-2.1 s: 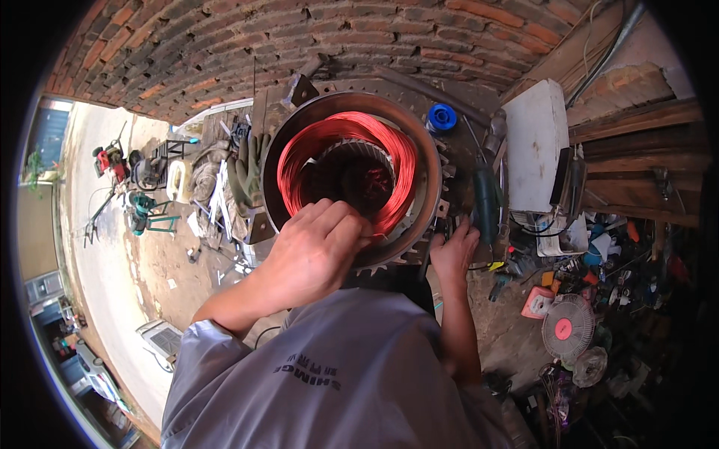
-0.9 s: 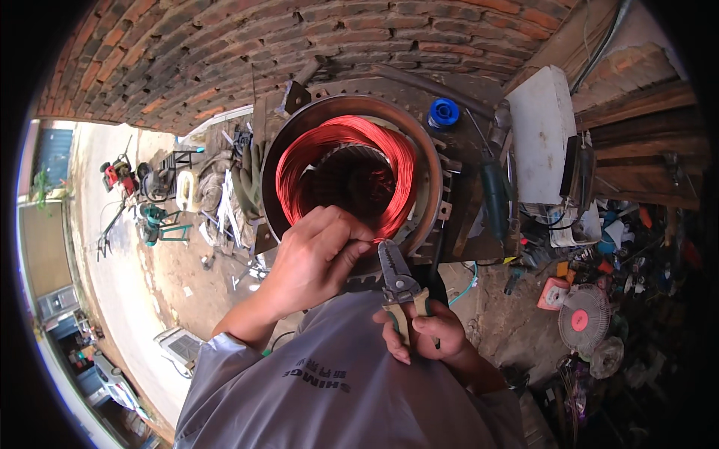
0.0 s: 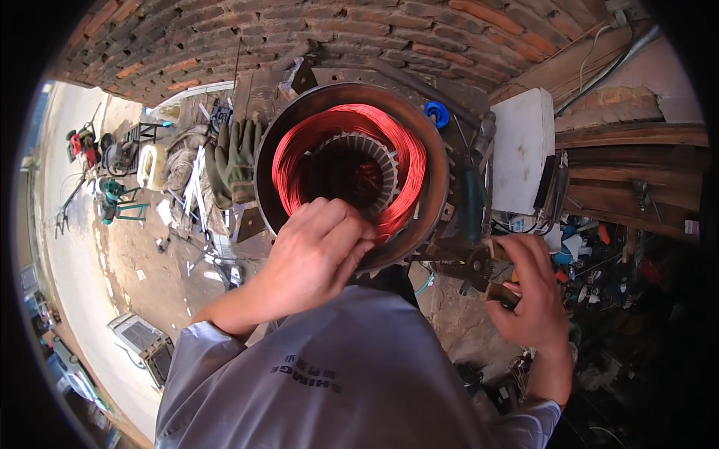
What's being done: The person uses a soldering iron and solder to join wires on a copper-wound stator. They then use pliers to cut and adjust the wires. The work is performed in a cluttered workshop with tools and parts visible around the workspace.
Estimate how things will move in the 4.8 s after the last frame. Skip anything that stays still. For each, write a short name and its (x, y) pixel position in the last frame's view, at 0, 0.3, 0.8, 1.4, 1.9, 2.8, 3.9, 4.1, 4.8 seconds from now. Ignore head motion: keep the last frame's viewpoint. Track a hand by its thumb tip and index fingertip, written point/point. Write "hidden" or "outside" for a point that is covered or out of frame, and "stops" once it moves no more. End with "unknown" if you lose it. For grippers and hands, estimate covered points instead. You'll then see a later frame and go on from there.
wire stripper pliers with beige handles: (481, 269) (450, 209) (425, 203) (416, 200) (407, 190) (408, 199) (428, 284) (427, 286) (430, 291)
left hand: (365, 246)/(364, 235) (368, 253)/(367, 242) (367, 255)/(365, 247) (370, 258)/(367, 248) (369, 258)/(369, 246) (368, 260)/(370, 246) (363, 245)/(362, 238) stops
right hand: (487, 301)/(493, 246) (521, 193)/(465, 153) (472, 166)/(431, 152) (464, 158)/(423, 154) (450, 158)/(396, 144) (444, 169)/(407, 149) (432, 325)/(428, 325) (427, 320)/(435, 327) (429, 318)/(429, 297)

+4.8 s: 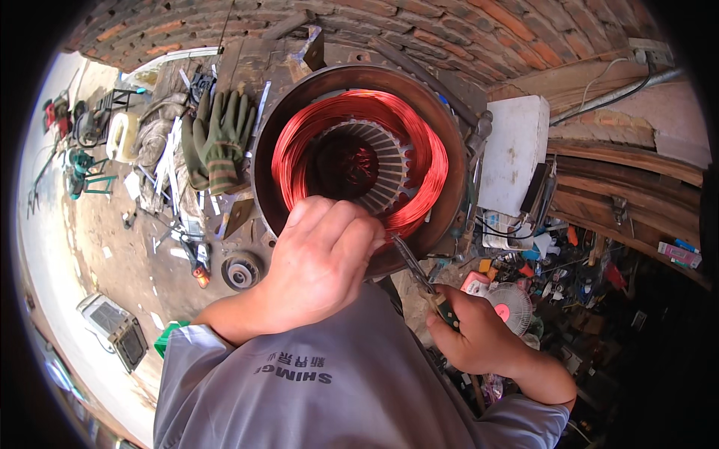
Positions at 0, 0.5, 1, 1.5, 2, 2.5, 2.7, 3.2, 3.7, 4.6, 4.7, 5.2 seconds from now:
wire stripper pliers with beige handles: (428, 292) (422, 289) (459, 215) (440, 206) (548, 157) (415, 209) hidden hidden hidden hidden hidden hidden
thin white insulation sleeve: hidden hidden hidden hidden hidden hidden hidden (421, 218) (413, 222) (400, 230) stops
left hand: (370, 242)/(370, 238) (367, 244)/(370, 238) (370, 246)/(372, 240) (370, 250)/(371, 241) (369, 243)/(368, 237) (351, 241)/(352, 232) (355, 240)/(355, 236) (370, 239)/(367, 236) (371, 240)/(368, 237) (365, 243)/(370, 242) (364, 243)/(370, 241) (356, 246)/(357, 238)
right hand: (428, 320)/(425, 297) (427, 325)/(425, 306) (528, 210)/(484, 170) (505, 179)/(456, 157) (555, 205)/(548, 148) (401, 210)/(433, 194) (414, 208)/(439, 191) (432, 223)/(444, 223) (425, 230)/(435, 230) (414, 231)/(423, 227) (413, 233)/(424, 229) (413, 234)/(417, 228)

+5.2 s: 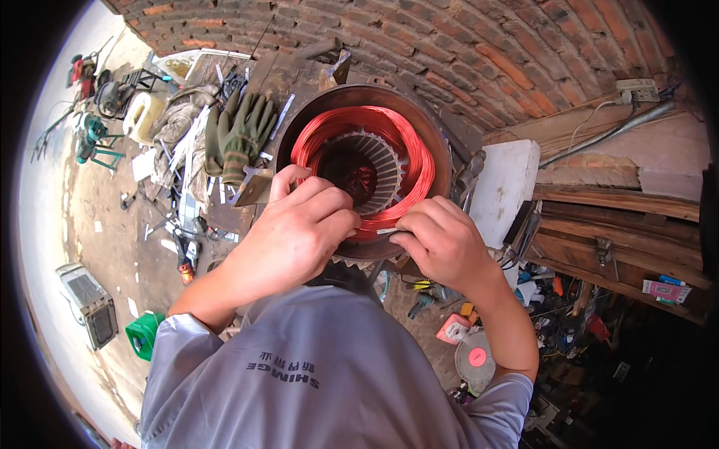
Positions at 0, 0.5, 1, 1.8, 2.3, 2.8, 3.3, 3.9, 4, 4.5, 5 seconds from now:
thin white insulation sleeve: (388, 231) (382, 232) (379, 233) (379, 231) (375, 232) hidden hidden hidden hidden (368, 228) (372, 230)
left hand: (350, 236)/(352, 228) (350, 234)/(349, 227) (351, 235)/(348, 229) (352, 230)/(349, 223) (353, 231)/(348, 225) (377, 241)/(383, 223) (374, 226)/(368, 225) (366, 225)/(362, 224) (363, 227)/(355, 223) (327, 219)/(328, 204) (344, 234)/(344, 226)
right hand: (400, 237)/(405, 230) (394, 235)/(394, 230) (389, 235)/(390, 229) (387, 234)/(396, 230) (382, 233)/(389, 231) (445, 198)/(447, 194) (414, 209)/(417, 200) (409, 207)/(412, 199) (409, 206)/(412, 199) (409, 221)/(417, 217) (395, 233)/(406, 226)

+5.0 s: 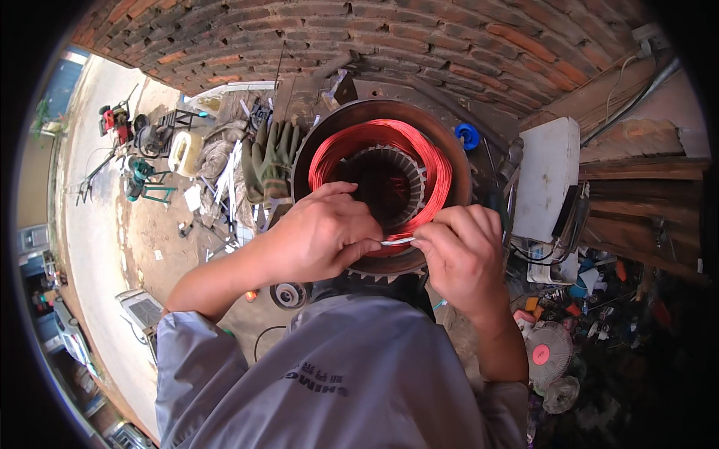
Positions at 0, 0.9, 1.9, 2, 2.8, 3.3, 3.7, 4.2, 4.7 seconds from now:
thin white insulation sleeve: (398, 241) (418, 238) (387, 227) (388, 227) hidden hidden hidden hidden hidden
left hand: (371, 248)/(370, 241) (369, 262)/(392, 245) (366, 241)/(374, 228) (367, 240)/(375, 227) (383, 181)/(381, 179) (375, 138)/(384, 124) (488, 331)/(493, 329) (435, 316)/(435, 308) (499, 318)/(494, 317)
right hand: (423, 242)/(431, 234) (416, 238)/(452, 206) (393, 225)/(428, 197) (394, 223)/(428, 196) (400, 216)/(434, 187) (419, 348)/(418, 347) (407, 390)/(407, 386) (402, 397)/(401, 394) (499, 433)/(497, 431)

